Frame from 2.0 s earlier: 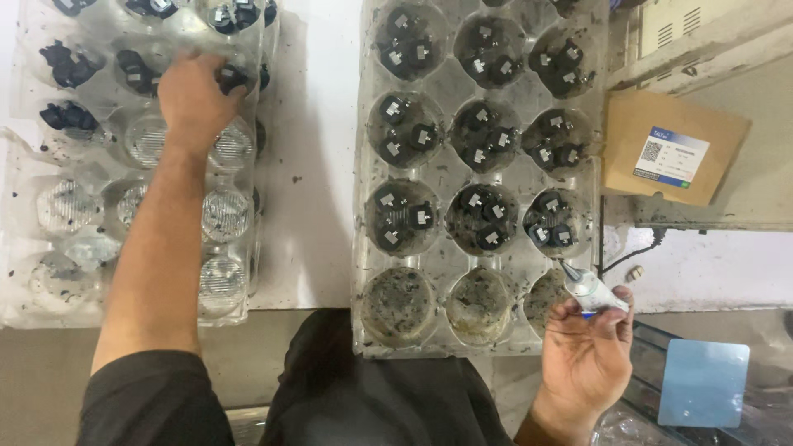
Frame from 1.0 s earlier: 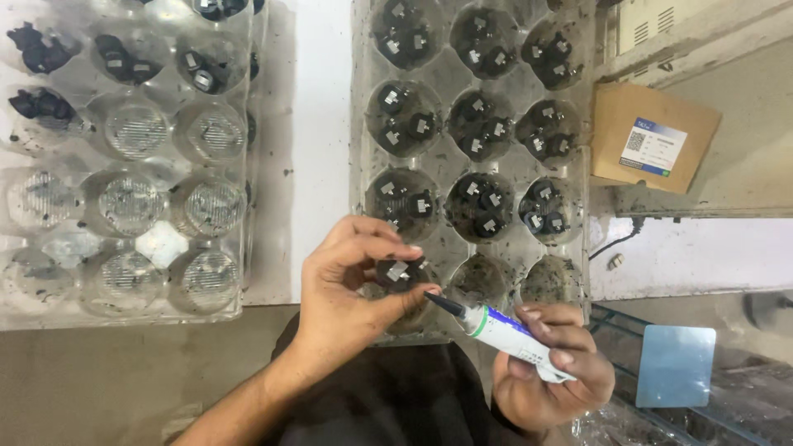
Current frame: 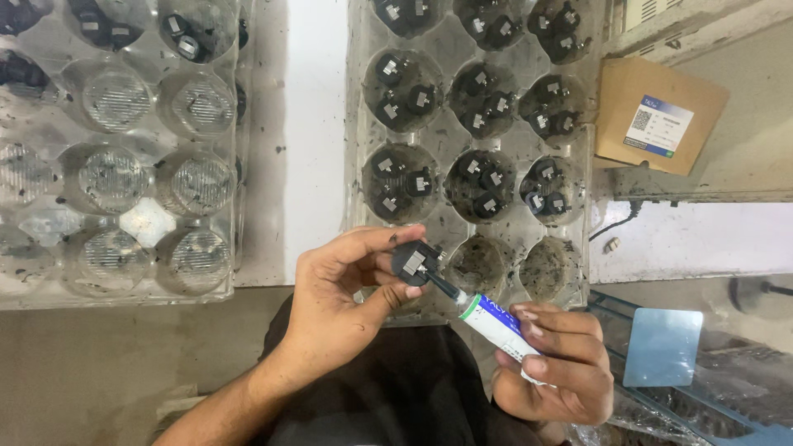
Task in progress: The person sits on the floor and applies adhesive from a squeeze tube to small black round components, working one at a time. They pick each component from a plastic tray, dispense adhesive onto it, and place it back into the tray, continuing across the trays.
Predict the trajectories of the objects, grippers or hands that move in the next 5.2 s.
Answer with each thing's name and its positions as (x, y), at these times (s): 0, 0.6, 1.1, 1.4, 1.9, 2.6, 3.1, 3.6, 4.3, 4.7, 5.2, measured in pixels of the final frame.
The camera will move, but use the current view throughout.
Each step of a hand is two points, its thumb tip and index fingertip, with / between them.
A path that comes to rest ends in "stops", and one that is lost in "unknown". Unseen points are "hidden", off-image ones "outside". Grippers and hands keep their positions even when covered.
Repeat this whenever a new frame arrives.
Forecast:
white adhesive tube with black nozzle: (496, 327) (498, 326) (511, 327) (512, 328) (512, 293) (508, 246) (505, 253) (516, 261) (492, 321) (490, 327) (491, 327)
small black round component: (415, 263) (407, 260) (431, 289) (428, 285) (418, 275) (392, 268) (387, 256) stops
small black round component: hidden hidden hidden hidden hidden hidden hidden hidden (378, 259) (390, 269) (401, 266)
left hand: (410, 286)/(415, 234) (413, 287)/(411, 236) (427, 307)/(440, 265) (423, 306)/(438, 265) (407, 293)/(413, 250) (377, 284)/(383, 238) (185, 26)/(151, 15) (212, 30)/(178, 23) (383, 264)/(373, 226) (393, 285)/(391, 237) (401, 289)/(404, 237)
right hand: (498, 340)/(535, 352) (503, 342)/(541, 352) (524, 344)/(558, 353) (521, 343)/(554, 354) (542, 301)/(551, 294) (532, 253)/(520, 240) (533, 260)/(522, 244) (544, 270)/(535, 253) (502, 335)/(545, 333) (499, 338)/(538, 343) (496, 335)/(528, 347)

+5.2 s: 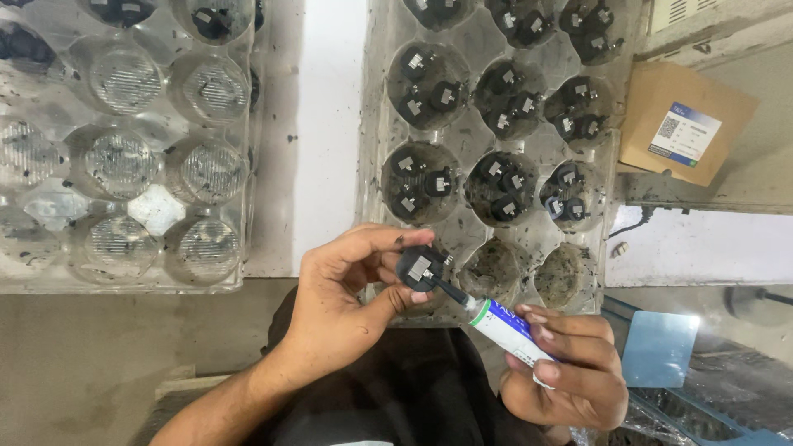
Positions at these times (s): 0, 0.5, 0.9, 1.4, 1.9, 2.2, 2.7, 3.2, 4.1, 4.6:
white adhesive tube with black nozzle: (508, 332) (504, 331) (527, 333) (517, 328) (580, 341) (581, 339) (580, 327) (566, 321) (575, 325) (624, 362)
small black round component: (421, 268) (418, 265) (434, 280) (439, 284) (427, 268) (422, 293) (418, 299) stops
small black round component: (212, 21) (212, 21) (212, 21) (212, 21) (212, 21) (212, 21) (212, 21) (206, 17) (479, 294) (559, 333)
left hand: (419, 289)/(426, 238) (420, 290)/(420, 235) (430, 301)/(443, 253) (431, 307)/(448, 265) (414, 293)/(431, 249) (399, 305)/(416, 294) (313, 124)/(316, 94) (220, 28)/(178, 14) (481, 305)/(469, 249) (528, 333)/(536, 300)
right hand: (513, 340)/(545, 354) (509, 343)/(546, 358) (543, 349)/(580, 359) (531, 344)/(567, 355) (589, 360)/(632, 371) (595, 360)/(636, 373) (595, 344)/(629, 354) (577, 335)/(610, 346) (589, 345)/(624, 332) (642, 373)/(675, 376)

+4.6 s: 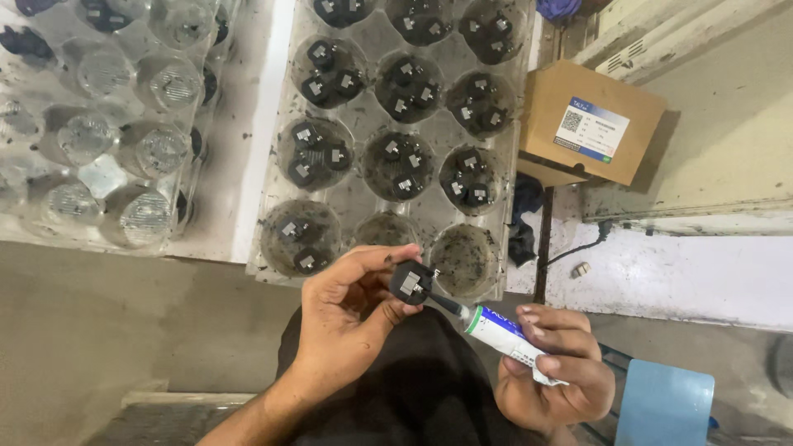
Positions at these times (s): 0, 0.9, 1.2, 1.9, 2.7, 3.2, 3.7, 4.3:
white adhesive tube with black nozzle: (502, 334) (530, 361) (531, 364) (544, 360) (588, 331) (588, 307) (531, 280) (427, 287)
small black round component: (411, 282) (452, 315) (458, 320) (475, 336) (323, 235) (317, 231) stops
left hand: (408, 299)/(406, 258) (445, 329)/(441, 282) (456, 335)/(452, 288) (463, 350)/(475, 307) (328, 250)/(312, 216) (326, 241)/(309, 214) (170, 107)/(150, 89) (135, 39)/(147, 24)
right hand: (517, 346)/(550, 350) (537, 372)/(572, 386) (544, 374)/(577, 385) (555, 376)/(587, 384) (602, 345)/(642, 353) (606, 322)/(644, 327) (552, 290)/(584, 299) (444, 299)/(467, 303)

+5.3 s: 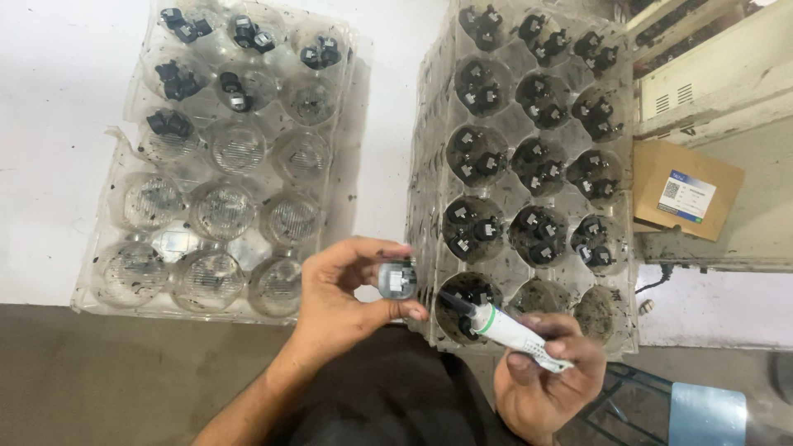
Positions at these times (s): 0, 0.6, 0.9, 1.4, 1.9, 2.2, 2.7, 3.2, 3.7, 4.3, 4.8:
white adhesive tube with black nozzle: (508, 331) (502, 348) (495, 345) (500, 339) (525, 345) (506, 339) (505, 339) (564, 286) (616, 284) (713, 394) (721, 367)
small black round component: (398, 280) (418, 297) (420, 293) (426, 284) (434, 294) (442, 305) (433, 305) (433, 283) (474, 326) (534, 301) (534, 299)
left hand: (417, 302)/(402, 247) (417, 313)/(417, 269) (424, 311)/(420, 267) (429, 306)/(426, 260) (435, 314)/(435, 270) (437, 324)/(444, 286) (431, 318)/(443, 286) (444, 299)/(441, 259) (481, 333)/(475, 297) (509, 307)/(522, 283) (439, 242)/(431, 216)
right hand: (517, 358)/(554, 346) (512, 361)/(546, 366) (496, 355)/(530, 365) (502, 349)/(534, 361) (533, 355)/(566, 363) (508, 343)/(545, 360) (508, 340)/(543, 358) (591, 271)/(621, 281) (656, 292)/(679, 293) (739, 411)/(756, 419) (747, 378)/(765, 388)

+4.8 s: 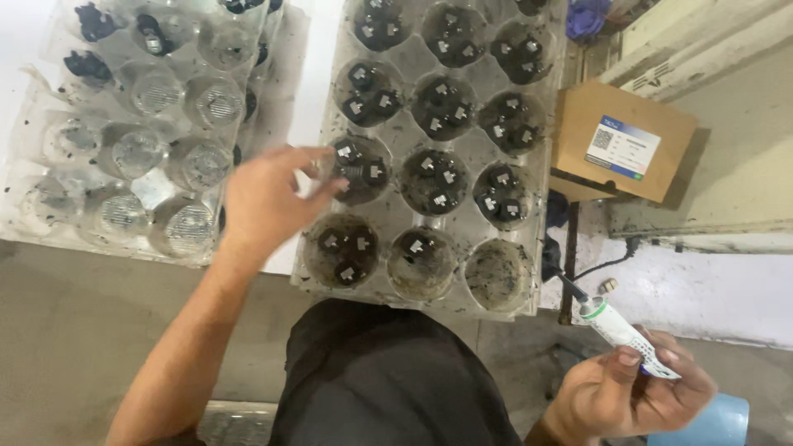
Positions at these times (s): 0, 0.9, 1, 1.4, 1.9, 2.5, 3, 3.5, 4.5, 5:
white adhesive tube with black nozzle: (617, 331) (526, 336) (531, 339) (479, 304) (465, 333) (467, 335) (471, 330) (467, 331) (477, 338) (563, 328)
small black round component: hidden (161, 52) (153, 46) (310, 203) (373, 258) (386, 265) (386, 257) (391, 264) (401, 286) (410, 257)
left hand: (331, 186)/(322, 158) (173, 58)/(147, 58) (166, 52)/(154, 47) (315, 229)/(312, 178) (370, 279)/(376, 233) (385, 291)/(392, 240) (386, 284)/(390, 232) (394, 293)/(399, 241) (389, 305)/(413, 271) (400, 279)/(412, 243)
right hand: (638, 342)/(663, 357) (549, 350)/(557, 364) (547, 357)/(560, 365) (485, 331)/(519, 325) (471, 340)/(508, 352) (469, 344)/(503, 360) (474, 339)/(507, 356) (475, 342)/(511, 356) (482, 345)/(519, 362) (572, 340)/(616, 357)

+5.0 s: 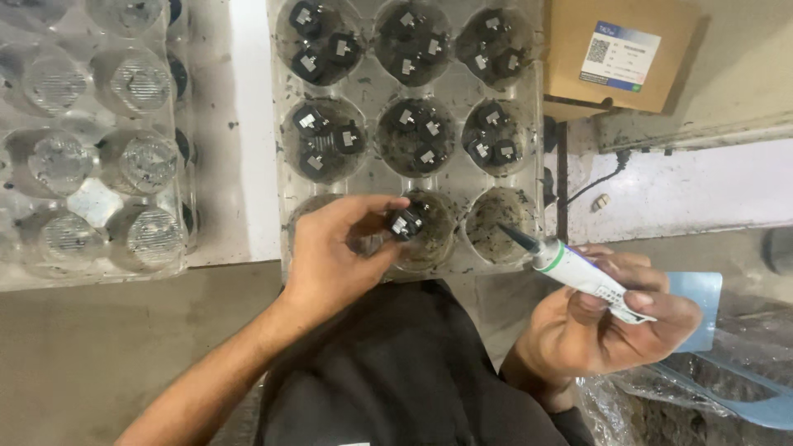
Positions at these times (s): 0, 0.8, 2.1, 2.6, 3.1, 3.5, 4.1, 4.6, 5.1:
white adhesive tube with black nozzle: (580, 275) (607, 272) (393, 234) (357, 259) (343, 283) (348, 292) (367, 299) (353, 301) (347, 300)
small black round component: (405, 223) (435, 230) stops
small black round component: outside outside (125, 84) (180, 212) (215, 230) (224, 236) (244, 252) (244, 261) (234, 259)
left hand: (397, 246)/(403, 206) (381, 205)/(377, 172) (136, 91)/(138, 68) (242, 226)/(219, 174) (268, 251)/(260, 199) (274, 258)/(268, 204) (286, 275)/(291, 220) (281, 284)/(301, 239) (265, 277)/(293, 238)
right hand: (593, 288)/(637, 295) (619, 286)/(650, 298) (404, 247)/(434, 230) (358, 267)/(400, 265) (345, 289)/(378, 302) (347, 295)/(379, 314) (366, 309)/(409, 322) (351, 316)/(392, 324) (349, 307)/(392, 317)

